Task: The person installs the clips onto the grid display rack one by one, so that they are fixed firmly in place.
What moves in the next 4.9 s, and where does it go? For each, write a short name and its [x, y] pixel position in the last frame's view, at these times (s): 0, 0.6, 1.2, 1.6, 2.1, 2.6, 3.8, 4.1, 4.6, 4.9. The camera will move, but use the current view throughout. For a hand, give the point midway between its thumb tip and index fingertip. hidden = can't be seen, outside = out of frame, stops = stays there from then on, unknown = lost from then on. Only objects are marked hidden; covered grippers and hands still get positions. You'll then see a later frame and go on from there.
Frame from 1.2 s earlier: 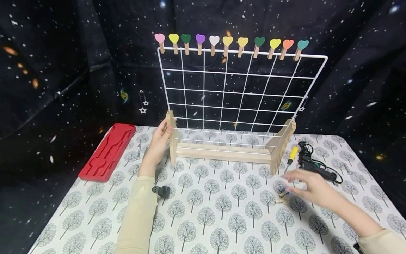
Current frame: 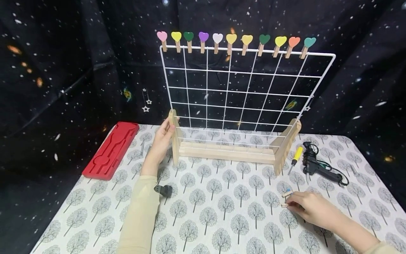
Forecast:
wooden clip with yellow heart: [285, 205] [287, 192] [295, 130] [324, 61] [328, 40] [323, 48] stops
right hand: [282, 204] [286, 191] [293, 129] [324, 60] [329, 35] [326, 41] [319, 43] [322, 39] [326, 74] [307, 133]

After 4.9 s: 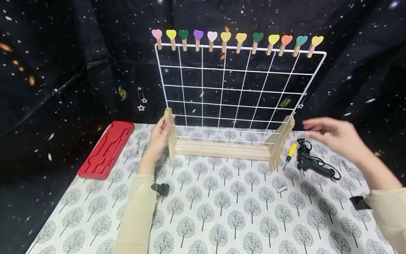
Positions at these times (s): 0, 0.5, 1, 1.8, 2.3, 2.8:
wooden clip with blue heart: [282, 189] [282, 189] [283, 190] [286, 185] [302, 139] [340, 47]
right hand: [300, 130] [283, 187] [279, 190] [282, 183] [300, 138] [339, 47]

